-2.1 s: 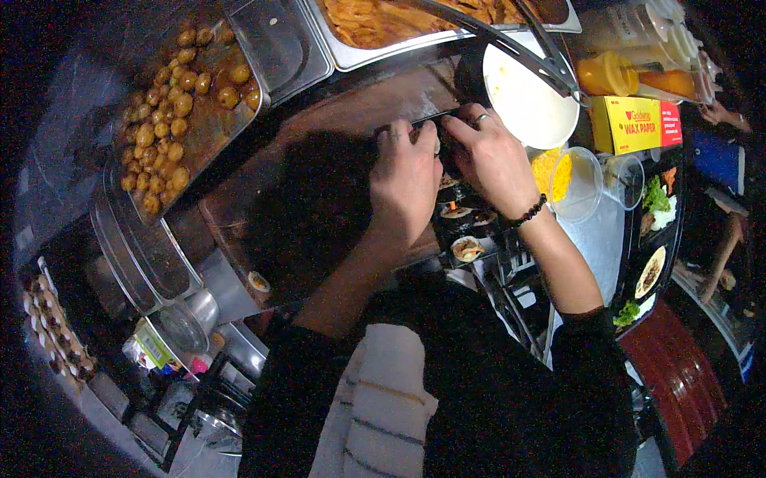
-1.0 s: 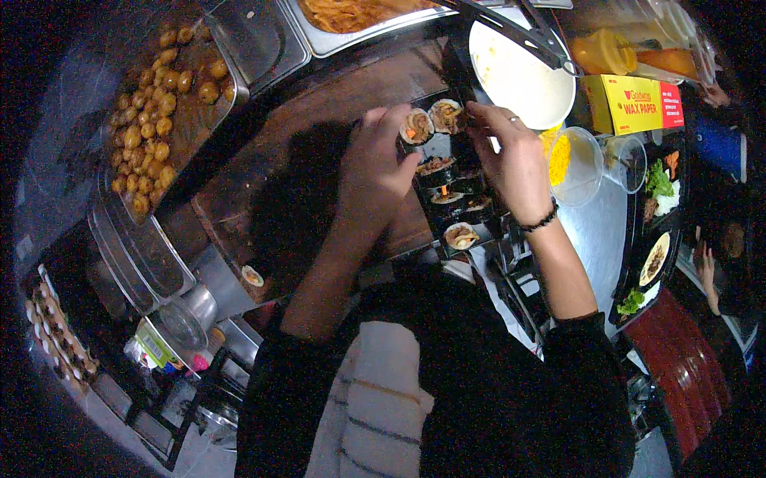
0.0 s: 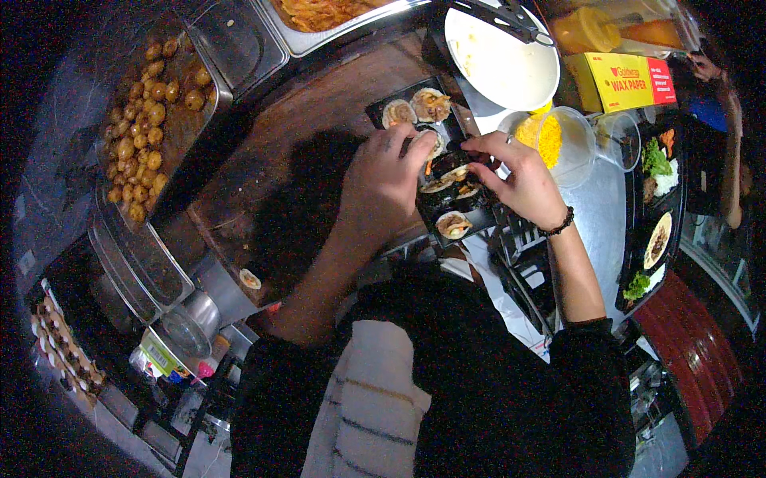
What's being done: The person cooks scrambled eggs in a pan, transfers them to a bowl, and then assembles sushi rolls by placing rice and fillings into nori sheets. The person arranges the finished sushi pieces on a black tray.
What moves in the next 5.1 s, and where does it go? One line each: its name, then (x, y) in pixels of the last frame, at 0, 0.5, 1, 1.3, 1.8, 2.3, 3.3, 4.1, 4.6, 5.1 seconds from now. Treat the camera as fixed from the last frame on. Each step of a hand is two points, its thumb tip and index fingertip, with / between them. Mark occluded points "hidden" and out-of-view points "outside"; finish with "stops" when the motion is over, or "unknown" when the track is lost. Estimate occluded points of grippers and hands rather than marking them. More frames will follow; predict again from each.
sushi slice with meat and yellow filling: (450, 168) (453, 174) (451, 168) (455, 168) (454, 166) (450, 156) (449, 143) (442, 138) stops
left hand: (422, 168)/(429, 139) (425, 164)/(441, 145) (406, 173)/(432, 143) (423, 174)/(436, 142) (431, 177)/(445, 145) (435, 172)/(437, 139) (419, 166)/(430, 138) (413, 169)/(399, 149) (398, 177)/(386, 161) (393, 183)/(385, 168)
right hand: (476, 168)/(468, 147) (479, 173)/(468, 151) (465, 165)/(460, 149) (472, 170)/(461, 142) (469, 163)/(463, 143) (463, 150)/(470, 140) (454, 159)/(454, 127) (465, 150)/(462, 135) (468, 174)/(453, 169) (492, 168)/(477, 164)

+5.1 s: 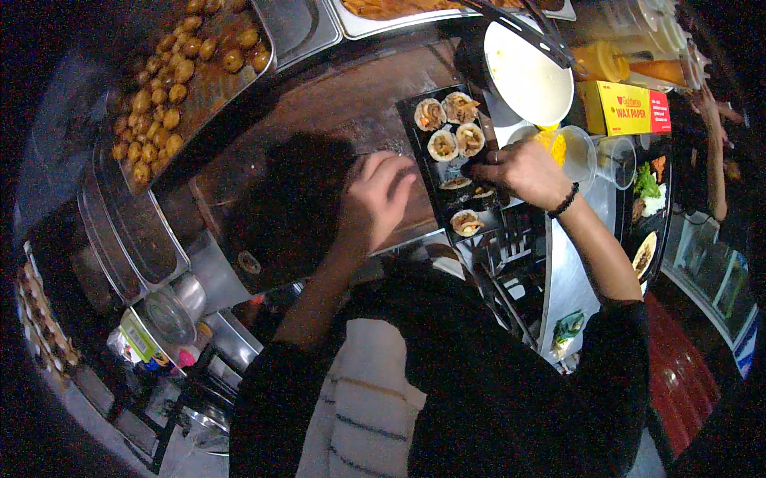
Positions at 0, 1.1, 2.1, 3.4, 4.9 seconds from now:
nori-wrapped sushi slice: (455, 188) (455, 188) (453, 193) (449, 174) (442, 179)
nori-wrapped sushi slice: (482, 194) (482, 194) (482, 194) (478, 196) (474, 175)
left hand: (410, 177)/(405, 162) (424, 162)/(419, 149) (452, 204)/(453, 191) (448, 203)/(450, 178) (428, 206)/(421, 183)
right hand: (500, 176)/(486, 170) (502, 184)/(489, 173) (483, 150)/(470, 135) (499, 215)/(489, 187) (485, 190)/(489, 168)

